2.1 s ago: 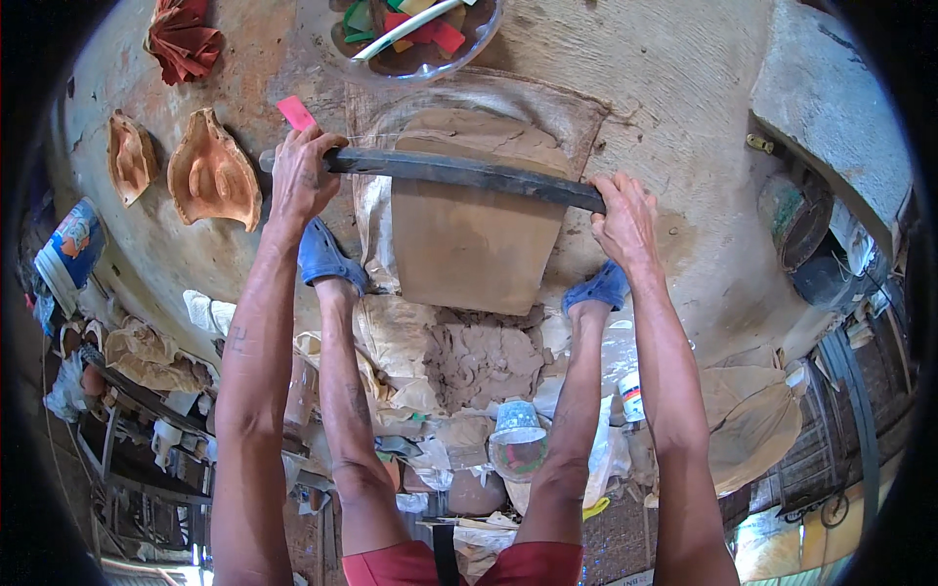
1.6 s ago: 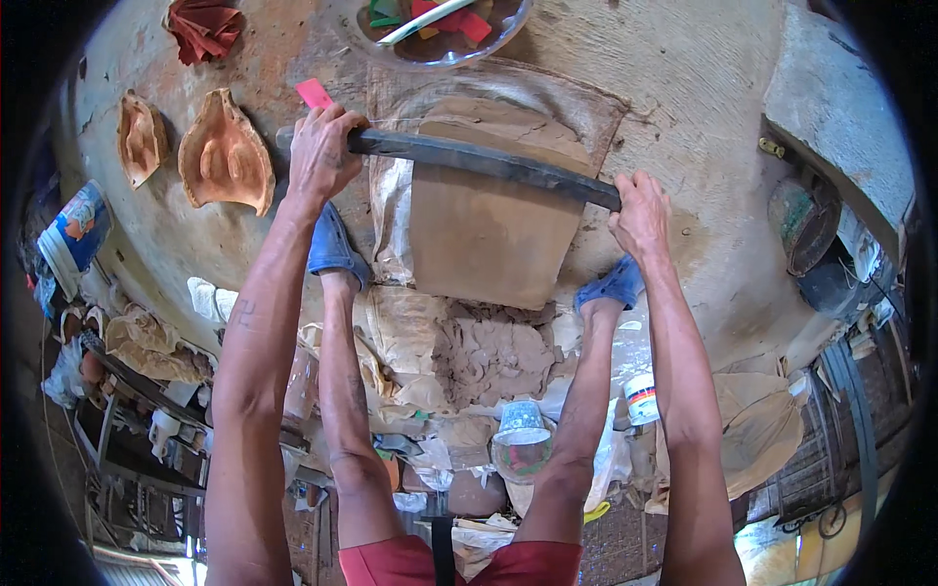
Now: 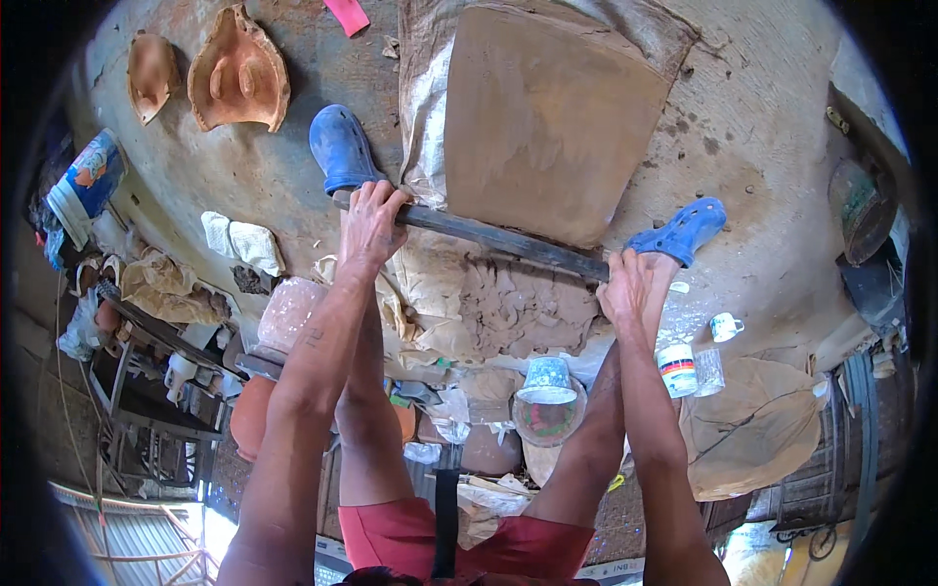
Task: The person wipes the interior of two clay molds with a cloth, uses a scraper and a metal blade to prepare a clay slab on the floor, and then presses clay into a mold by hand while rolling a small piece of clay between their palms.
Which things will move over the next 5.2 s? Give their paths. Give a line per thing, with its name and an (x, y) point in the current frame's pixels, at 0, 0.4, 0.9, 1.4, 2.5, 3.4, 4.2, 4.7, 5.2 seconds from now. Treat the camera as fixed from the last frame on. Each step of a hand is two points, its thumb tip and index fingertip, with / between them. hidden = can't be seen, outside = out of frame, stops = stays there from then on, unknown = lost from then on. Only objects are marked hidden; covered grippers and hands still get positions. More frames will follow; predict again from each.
long dark metal blade: (498, 240) (478, 254) (746, 88) (705, 2) stops
flat brown clay slab: (547, 125) (547, 125) (547, 125) (554, 125) (510, 186) (254, 172) (232, 81) (254, 78) (266, 73)
left hand: (393, 223)/(406, 199) (388, 244)/(402, 199) (423, 225)/(358, 205) (495, 222)/(497, 212) (415, 222)/(467, 187) (238, 197)/(246, 161) (208, 95)/(217, 78) (209, 87)/(206, 78) (207, 44)/(218, 42)
right hand: (608, 285)/(610, 261) (581, 300)/(586, 277) (644, 259)/(659, 249) (667, 177)/(697, 177) (624, 356)/(599, 284) (316, 211)/(346, 204) (266, 100)/(283, 95) (308, 84)/(333, 78) (320, 20)/(342, 12)

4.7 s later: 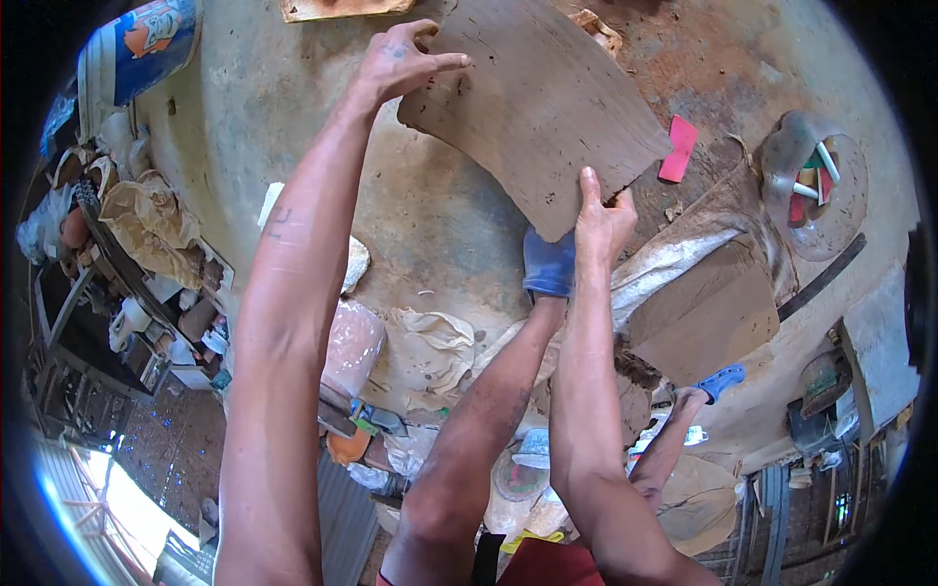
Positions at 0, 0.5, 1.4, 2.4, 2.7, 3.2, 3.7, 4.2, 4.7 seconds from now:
flat brown clay slab: (535, 110) (543, 113) (552, 123) (532, 110) stops
pink plastic scraper: (677, 149) (677, 149) (677, 149) (809, 209) (807, 170) (789, 315) (758, 292) (729, 280) (701, 311)
left hand: (464, 63)/(438, 36) (499, 7)/(475, 3) (453, 51)/(426, 22) (551, 308)/(531, 252) (610, 342)/(604, 307) (621, 332)/(602, 330) (612, 336)/(609, 330) (603, 336)/(618, 331) (588, 340)/(616, 336)
right hand: (586, 171)/(598, 178) (648, 132)/(649, 128) (616, 142)/(648, 144) (793, 214)/(800, 209) (812, 168)/(811, 164) (791, 321)/(798, 310) (740, 304)/(745, 296) (724, 304)/(729, 284) (702, 330)/(709, 319)

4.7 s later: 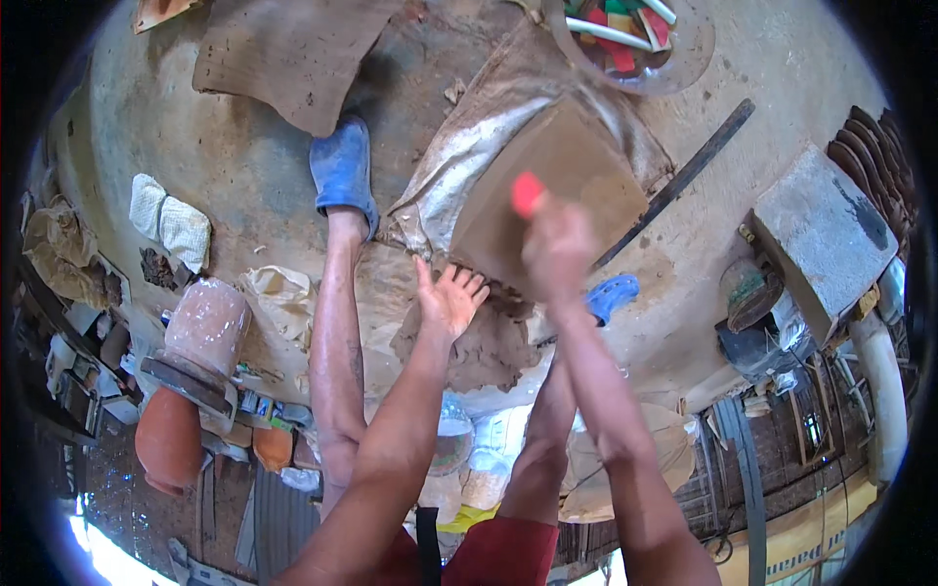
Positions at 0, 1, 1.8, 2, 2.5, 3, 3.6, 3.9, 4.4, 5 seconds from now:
long dark metal blade: (680, 182) (680, 182) (680, 182) (680, 182) (680, 182) (680, 182) (680, 182) (680, 182) (680, 182) (696, 207)
pink plastic scraper: (528, 193) (519, 289) (542, 295) (556, 305) (435, 234) (655, 212) (582, 105) (477, 234) (428, 174) (430, 124)
left hand: (415, 259)/(463, 260) (479, 274)/(528, 273) (485, 275)/(531, 281) (448, 268)/(461, 267) (414, 225)/(442, 235) (444, 242)/(448, 237) (430, 241)/(442, 243) (409, 240)/(449, 241) (377, 268)/(389, 261) (562, 284)/(557, 256)
right hand: (541, 220)/(543, 203) (527, 308)/(527, 290) (552, 317)/(555, 303) (552, 313)/(555, 309) (444, 251)/(449, 252) (642, 212)/(646, 210) (593, 132)/(595, 119) (488, 256)/(487, 236) (498, 227)/(515, 215) (656, 259)/(655, 254)

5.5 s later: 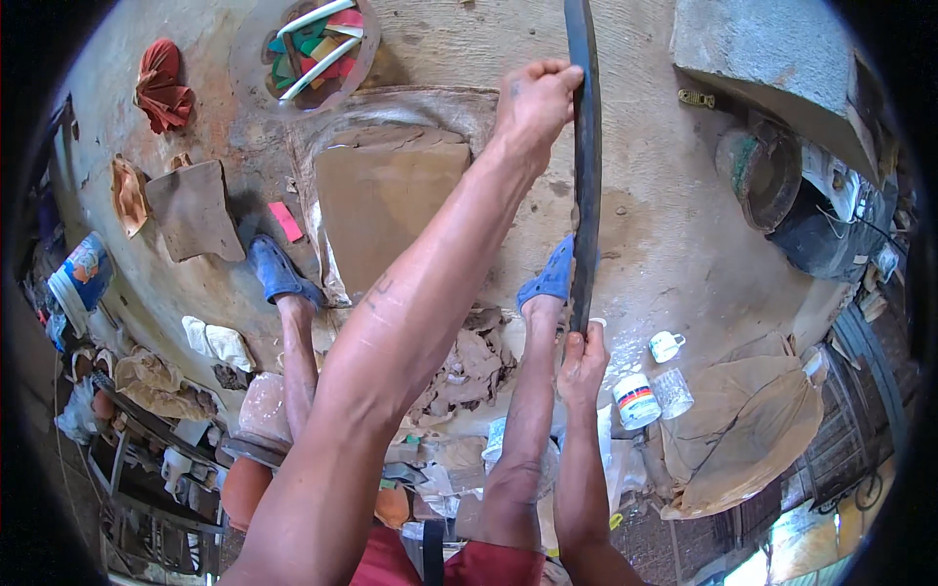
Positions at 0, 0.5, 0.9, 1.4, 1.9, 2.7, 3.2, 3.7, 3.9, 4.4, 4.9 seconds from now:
long dark metal blade: (588, 154) (648, 173) (565, 153) (374, 186) (366, 170) (350, 159) (356, 164) (362, 166) (362, 169) (363, 171) (369, 192)
left hand: (581, 66)/(582, 70) (601, 311)/(608, 310) (509, 307)/(500, 254) (280, 188)/(280, 170) (271, 182)/(275, 167) (256, 173)/(265, 154) (259, 177)/(268, 162) (258, 181)/(265, 166) (257, 178)/(264, 163) (258, 175)/(264, 159) (268, 196)/(270, 180)
right hand: (575, 330)/(572, 336) (626, 339)/(614, 349) (576, 342)/(612, 336) (524, 217)/(541, 193) (532, 198)/(519, 168) (510, 191)/(491, 158) (511, 195)/(494, 164) (508, 194)/(492, 163) (506, 200)/(491, 170) (512, 200)/(508, 176) (519, 214)/(515, 194)

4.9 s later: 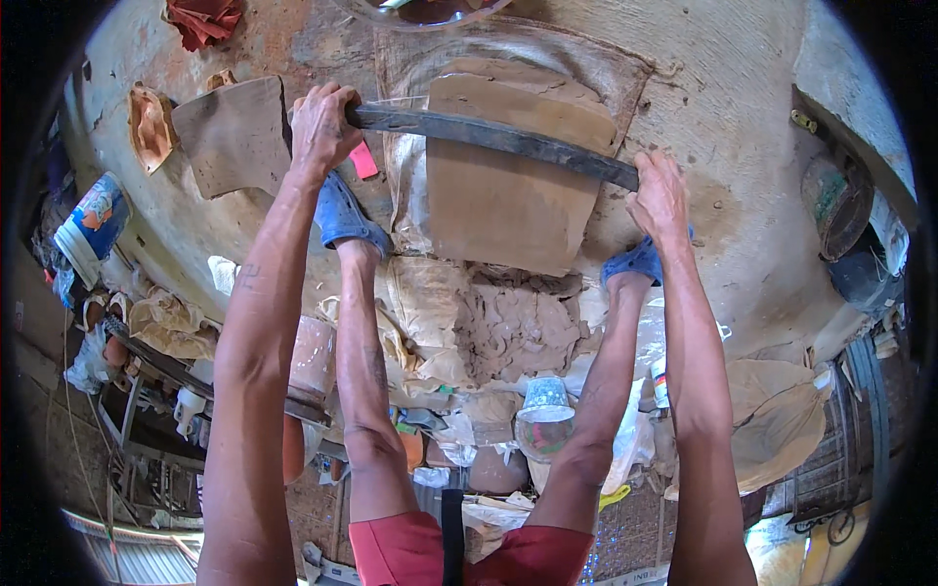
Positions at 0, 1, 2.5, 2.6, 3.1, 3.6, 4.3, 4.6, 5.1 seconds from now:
long dark metal blade: (495, 136) (500, 281) (629, 37) stops
flat brown clay slab: hidden (510, 166) (525, 170) (520, 170) (517, 164) (522, 263) (99, 395) (106, 360) (114, 292)
left hand: (347, 122)/(353, 104) (389, 268)/(391, 249) (480, 260)/(478, 256) (485, 259)/(476, 264) (494, 253)/(487, 268) (429, 301)/(458, 269) (142, 407)/(132, 369) (123, 401)/(120, 369) (106, 324)/(109, 299)
right hand: (640, 193)/(641, 172) (598, 304)/(597, 285) (608, 251)/(646, 234) (573, 272)/(600, 239) (533, 264)/(518, 234) (508, 442)/(486, 402) (91, 515)/(80, 499) (73, 425)/(70, 414) (92, 323)/(93, 306)

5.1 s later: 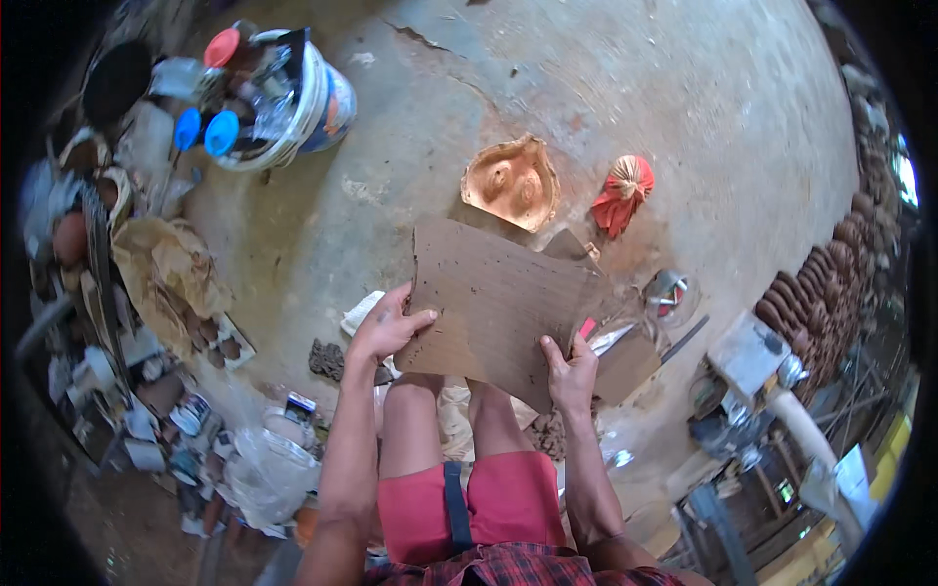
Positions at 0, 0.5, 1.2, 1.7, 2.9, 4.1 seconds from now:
flat brown clay slab: (498, 308) (511, 213) (512, 182) (517, 178) (461, 208) (465, 207)
left hand: (437, 316)/(438, 288) (478, 201)/(481, 190) (475, 168)/(477, 155) (480, 149)/(458, 129) (438, 148)/(447, 150) (430, 186)/(429, 158)
right hand: (548, 338)/(551, 324) (547, 234)/(552, 232) (550, 203)/(557, 198) (563, 188)/(593, 188) (525, 208)/(530, 217) (491, 233)/(514, 225)

